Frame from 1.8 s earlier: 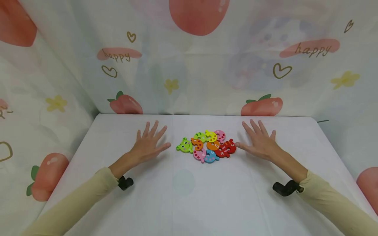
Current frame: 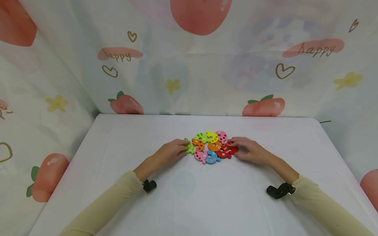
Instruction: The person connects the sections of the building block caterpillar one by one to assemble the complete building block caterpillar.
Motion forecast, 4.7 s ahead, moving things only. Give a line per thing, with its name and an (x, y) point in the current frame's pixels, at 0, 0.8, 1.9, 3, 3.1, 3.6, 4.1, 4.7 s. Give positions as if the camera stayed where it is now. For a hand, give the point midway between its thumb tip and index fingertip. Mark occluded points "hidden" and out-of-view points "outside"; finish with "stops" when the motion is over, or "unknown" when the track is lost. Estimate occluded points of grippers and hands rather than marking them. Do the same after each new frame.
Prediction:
green caterpillar head block: (188, 147) (165, 142) (163, 141) stops
red caterpillar block: (231, 148) (216, 138) (171, 144) stops
left hand: (194, 151) (171, 145) (172, 142) stops
right hand: (238, 150) (218, 139) (175, 143) stops

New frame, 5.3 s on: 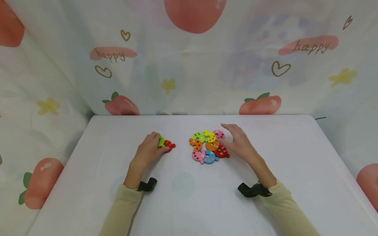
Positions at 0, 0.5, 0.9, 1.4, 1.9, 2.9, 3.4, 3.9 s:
green caterpillar head block: (159, 141) (156, 140) (154, 139) (151, 138) stops
red caterpillar block: (168, 146) (163, 145) (161, 146) (158, 145) stops
orange spotted caterpillar block: (196, 144) (196, 144) (196, 144) (196, 144) (193, 142) (188, 140) (167, 143) (165, 143)
left hand: (172, 145) (167, 141) (164, 141) (161, 141) stops
right hand: (225, 133) (224, 131) (206, 142) (199, 142) (197, 146) (191, 142) (170, 143) (169, 143)

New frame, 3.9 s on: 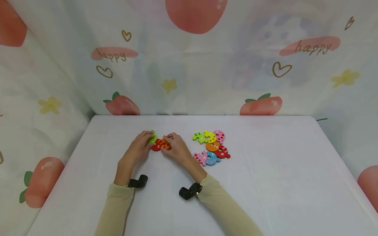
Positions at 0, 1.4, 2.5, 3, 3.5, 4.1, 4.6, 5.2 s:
left hand: (161, 140) (162, 140) (168, 141) (168, 141) (168, 142) stops
right hand: (170, 143) (192, 143) (215, 154) (207, 157) (203, 160) (200, 163) stops

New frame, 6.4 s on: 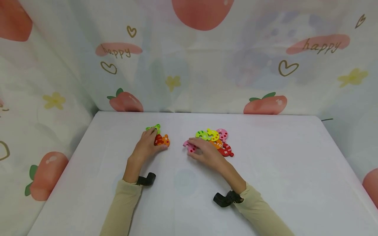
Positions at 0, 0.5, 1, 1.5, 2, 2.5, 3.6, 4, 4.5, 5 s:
pink spotted caterpillar block: (190, 146) (181, 137) (168, 135) stops
right hand: (194, 148) (185, 137) (173, 135) (172, 136) (176, 133) (215, 134) (211, 135) (208, 138) (203, 140) (204, 139)

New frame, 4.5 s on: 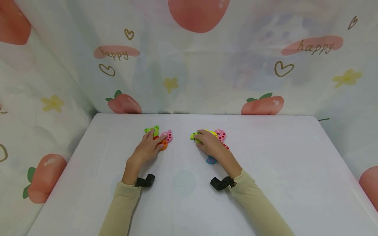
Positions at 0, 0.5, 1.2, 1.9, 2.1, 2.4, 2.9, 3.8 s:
green striped caterpillar block: (197, 136) (197, 137) (188, 131) (174, 129) stops
right hand: (201, 141) (202, 140) (192, 131) (178, 130) (177, 131) (176, 131) (177, 132) (211, 130)

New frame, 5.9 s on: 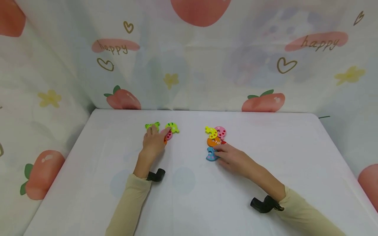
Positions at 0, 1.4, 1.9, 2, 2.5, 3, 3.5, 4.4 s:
blue caterpillar block: (212, 154) (192, 139) (180, 131) stops
left hand: (175, 135) (174, 134) (174, 134) (174, 134) (174, 134) (174, 134) (175, 135) (184, 135)
right hand: (222, 160) (195, 140) (184, 130) (184, 130) (184, 130) (183, 131) (187, 131) (237, 149)

